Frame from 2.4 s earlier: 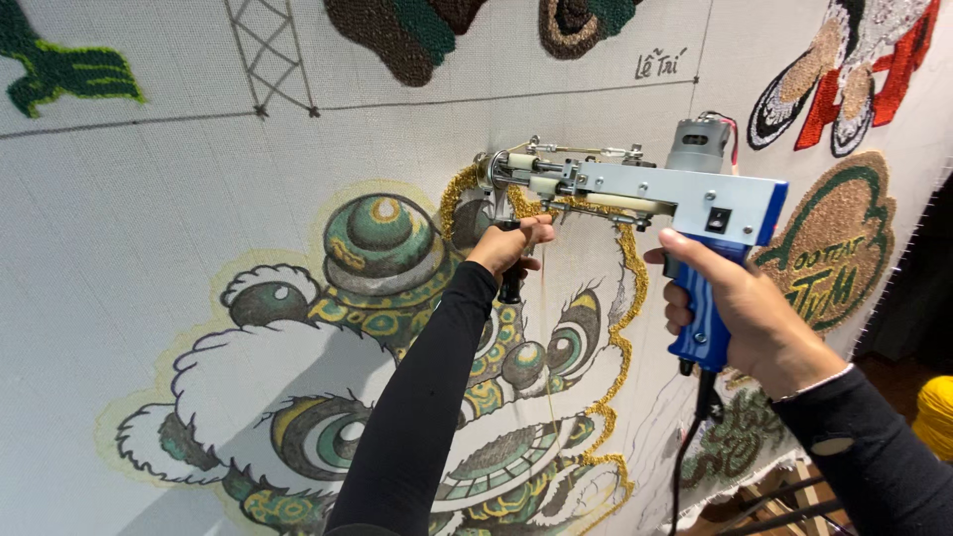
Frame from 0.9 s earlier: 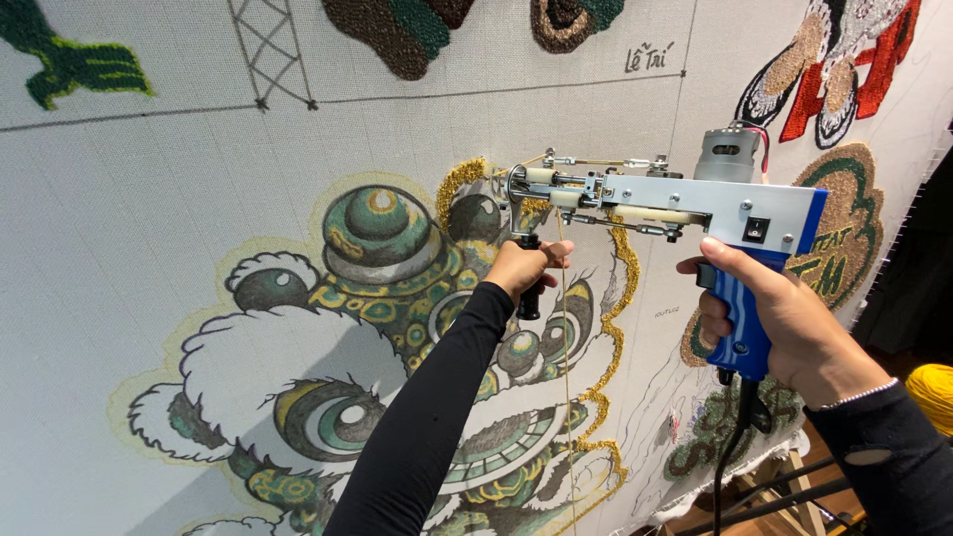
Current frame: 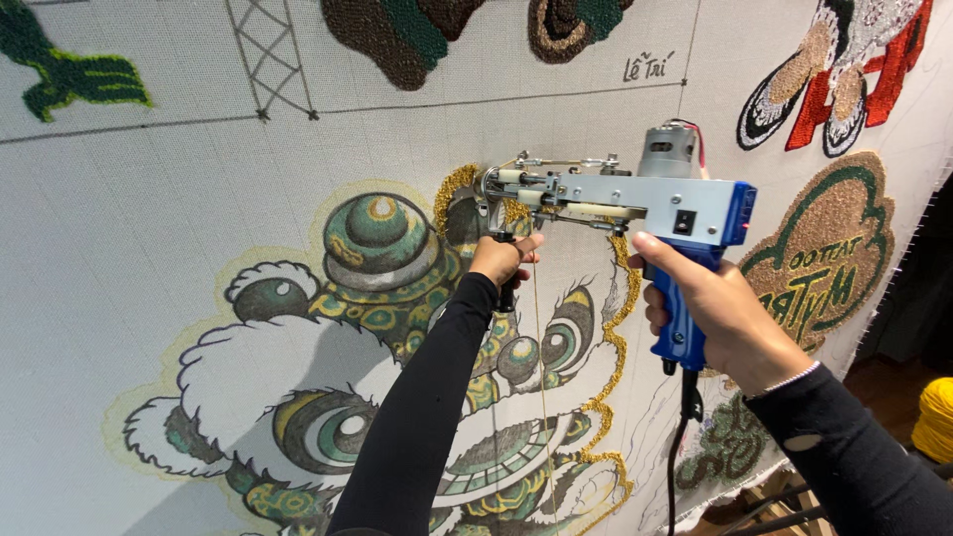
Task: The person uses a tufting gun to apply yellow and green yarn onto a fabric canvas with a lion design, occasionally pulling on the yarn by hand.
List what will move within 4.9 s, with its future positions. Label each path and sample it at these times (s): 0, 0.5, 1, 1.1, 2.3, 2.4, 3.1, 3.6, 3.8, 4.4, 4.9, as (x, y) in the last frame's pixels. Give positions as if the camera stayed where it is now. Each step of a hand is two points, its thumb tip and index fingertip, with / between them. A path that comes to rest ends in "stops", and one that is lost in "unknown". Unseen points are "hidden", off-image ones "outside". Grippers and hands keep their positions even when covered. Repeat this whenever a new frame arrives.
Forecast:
blue and silver tufting gun: (652, 201) (637, 201) (647, 189) (654, 191) (727, 219) (717, 222) (697, 220) (643, 213) (638, 204) (643, 195) (705, 211)
left hand: (539, 237)/(529, 247) (524, 226)/(516, 238) (528, 213)/(522, 222) (535, 214)/(527, 228) (577, 241)/(580, 242) (574, 249)/(584, 250) (566, 254)/(565, 260) (542, 229)/(542, 230) (534, 219)/(534, 237) (538, 214)/(534, 230) (571, 225)/(575, 230)
right hand: (639, 242)/(637, 264) (617, 238)/(622, 269) (628, 226)/(627, 260) (638, 228)/(631, 257) (736, 264)/(705, 287) (725, 267)/(700, 290) (698, 263)/(681, 286) (632, 259)/(641, 281) (621, 251)/(630, 274) (628, 239)/(630, 262) (702, 256)/(679, 269)

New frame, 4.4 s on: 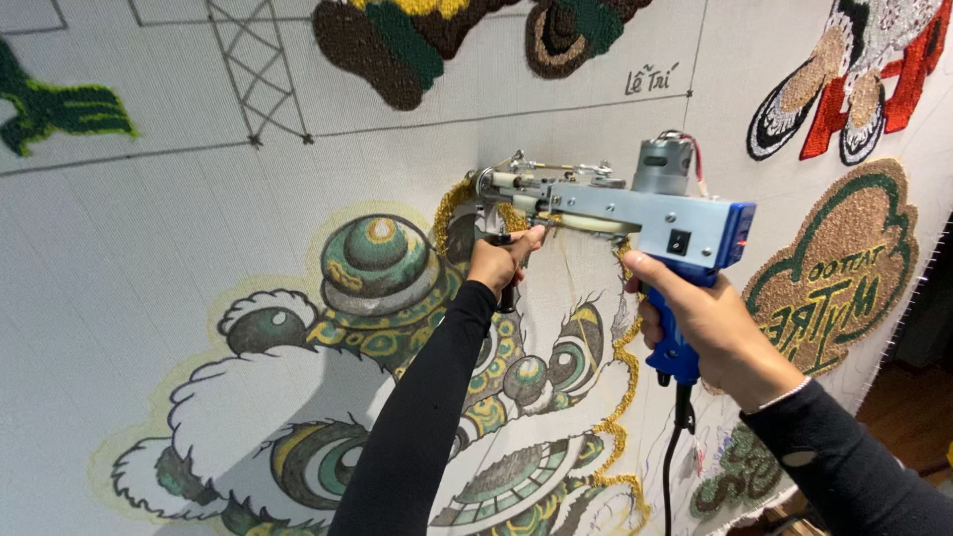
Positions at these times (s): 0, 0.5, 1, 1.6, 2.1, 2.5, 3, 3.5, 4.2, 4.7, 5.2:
blue and silver tufting gun: (648, 213) (714, 228) (727, 237) (715, 236) (663, 227) (646, 222) (659, 217) (737, 224) (725, 237) (715, 236) (646, 229)
left hand: (539, 232)/(535, 248) (574, 244)/(578, 248) (581, 269)/(583, 274) (578, 266)/(576, 277) (546, 251)/(546, 264) (529, 239)/(528, 259) (535, 232)/(537, 247) (584, 252)/(588, 258) (582, 277)/(580, 281) (577, 268)/(576, 278) (539, 247)/(537, 263)
right hand: (634, 261)/(637, 285) (714, 279)/(689, 292) (732, 292)/(707, 310) (718, 288)/(695, 308) (654, 279)/(649, 295) (626, 266)/(632, 291) (643, 261)/(641, 286) (742, 275)/(713, 299) (730, 288)/(706, 315) (716, 287)/(697, 312) (628, 274)/(625, 297)

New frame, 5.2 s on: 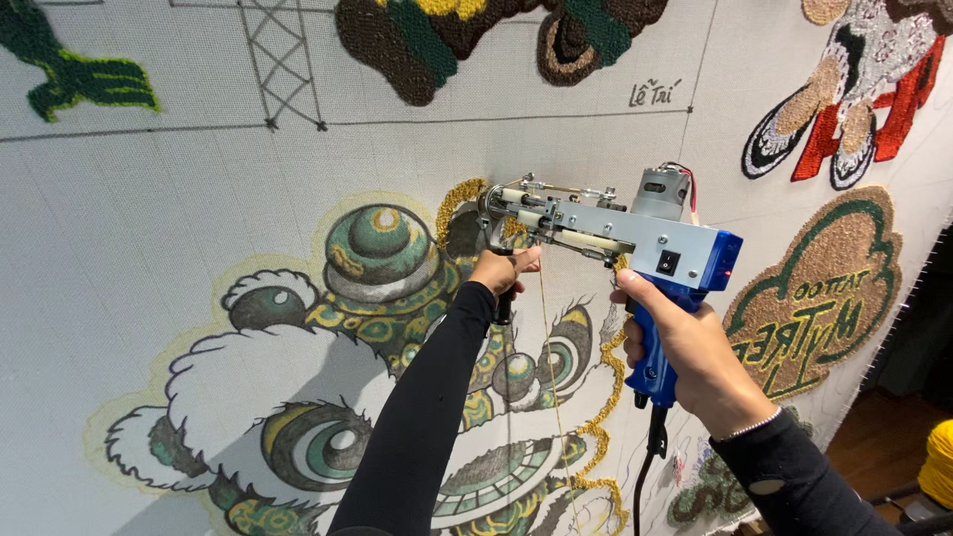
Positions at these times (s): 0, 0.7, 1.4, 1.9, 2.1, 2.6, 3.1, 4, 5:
blue and silver tufting gun: (643, 238) (651, 226) (743, 242) (728, 253) (721, 251) (697, 246) (657, 237) (678, 229) (728, 253)
left hand: (538, 249)/(535, 265) (539, 236)/(540, 240) (588, 258)/(588, 266) (585, 273)/(583, 279) (584, 277)/(580, 283) (571, 267)/(567, 277) (546, 252)/(541, 264) (553, 244)/(554, 241) (583, 272)/(582, 279)
right hand: (624, 279)/(620, 301) (632, 262)/(627, 290) (744, 287)/(704, 307) (731, 302)/(700, 322) (726, 299)/(696, 321) (694, 293)/(673, 314) (642, 276)/(633, 304) (664, 269)/(646, 289) (732, 302)/(700, 322)

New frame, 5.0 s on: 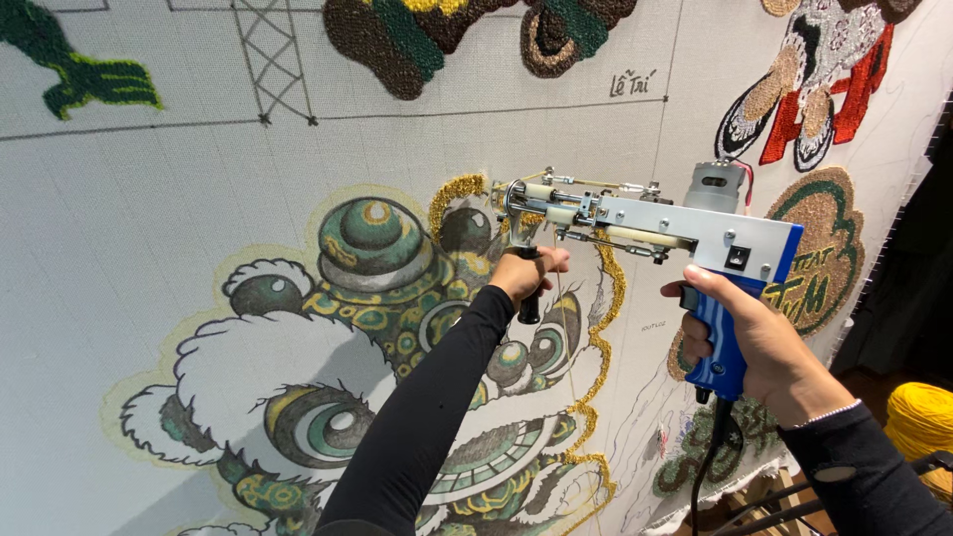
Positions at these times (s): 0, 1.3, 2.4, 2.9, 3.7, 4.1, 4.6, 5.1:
blue and silver tufting gun: (694, 231) (649, 223) (643, 212) (687, 231) (690, 258) (684, 253) (678, 248) (639, 227)
left hand: (563, 256)/(563, 264) (545, 253)/(541, 263) (537, 232)/(528, 242) (559, 250)/(557, 256) (558, 264)/(564, 272) (555, 267)/(557, 275) (555, 263)/(554, 271) (539, 243)/(538, 248)
right hand: (693, 273)/(668, 294) (638, 265)/(630, 286) (626, 249)/(616, 272) (683, 272)/(658, 293) (689, 294)/(659, 314) (682, 287)/(653, 309) (674, 282)/(649, 306) (631, 265)/(624, 285)

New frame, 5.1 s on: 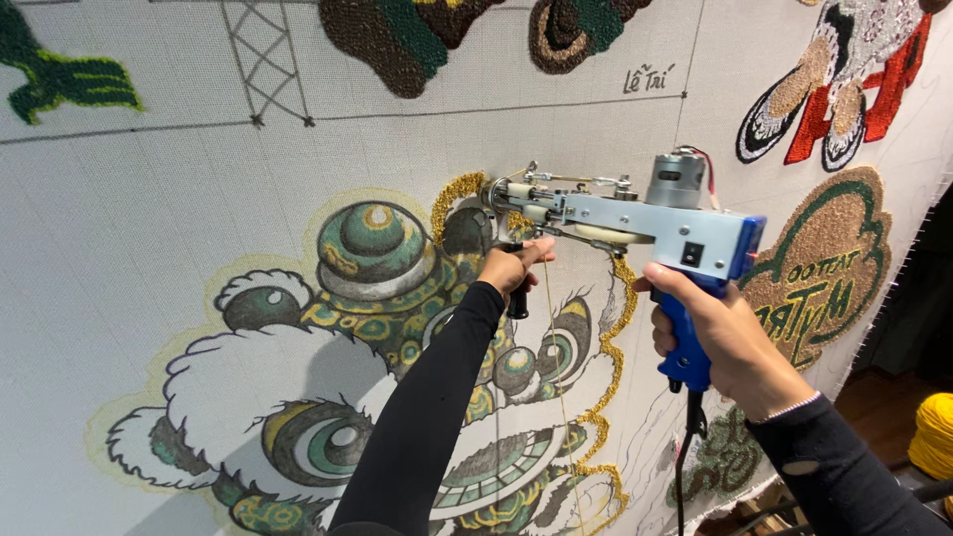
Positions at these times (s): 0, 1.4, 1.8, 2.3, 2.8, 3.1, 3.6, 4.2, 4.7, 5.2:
blue and silver tufting gun: (658, 228) (725, 234) (717, 236) (712, 234) (673, 213) (651, 204) (659, 201) (730, 215) (794, 220) (729, 227)
left hand: (549, 243)/(548, 248) (582, 252)/(582, 261) (578, 253)/(579, 259) (577, 255)/(575, 260) (560, 245)/(559, 250) (545, 234)/(541, 243) (548, 223)/(544, 231) (581, 239)/(585, 246) (615, 235)/(618, 246) (579, 258)/(580, 263)
right hand: (652, 272)/(643, 291) (727, 277)/(689, 293) (722, 282)/(692, 302) (716, 281)/(686, 300) (670, 263)/(657, 282) (644, 250)/(643, 273) (646, 244)/(650, 272) (740, 265)/(704, 285) (812, 278)/(771, 300) (740, 277)/(714, 303)

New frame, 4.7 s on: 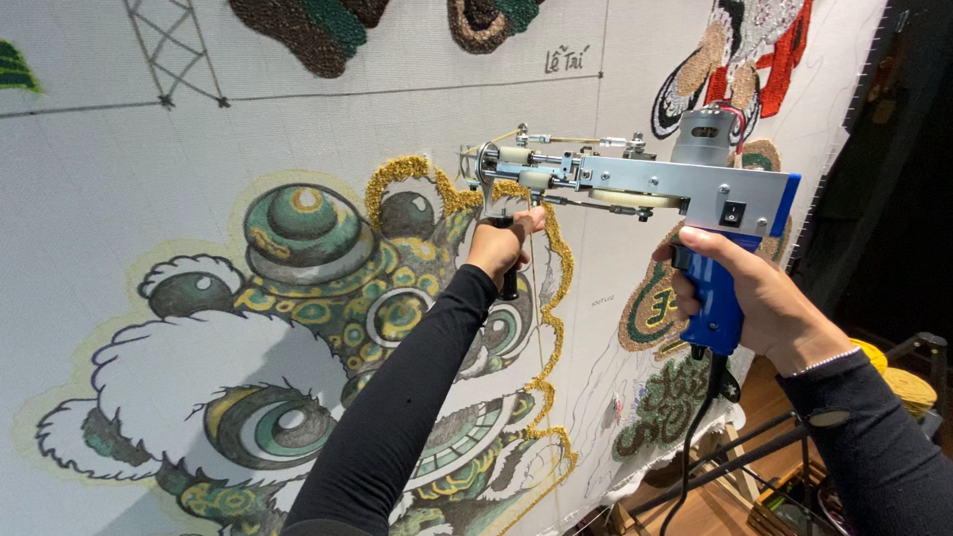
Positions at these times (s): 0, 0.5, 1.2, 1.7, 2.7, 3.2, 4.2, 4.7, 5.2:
blue and silver tufting gun: (682, 188) (633, 198) (614, 195) (569, 197) (583, 190) (640, 205) (602, 208) (559, 205) (567, 191)
left hand: (537, 213)/(542, 223) (510, 238)/(512, 243) (501, 235)/(499, 242) (477, 226)/(475, 235) (483, 219)/(484, 217) (515, 226)/(518, 235) (499, 240)/(495, 251) (471, 224)/(466, 237) (475, 210)/(475, 228)
right hand: (690, 236)/(663, 259) (634, 240)/(619, 266) (609, 235)/(597, 261) (557, 235)/(557, 256) (573, 227)/(560, 247) (636, 244)/(608, 261) (592, 245)/(580, 266) (543, 236)/(547, 262) (547, 227)/(551, 250)

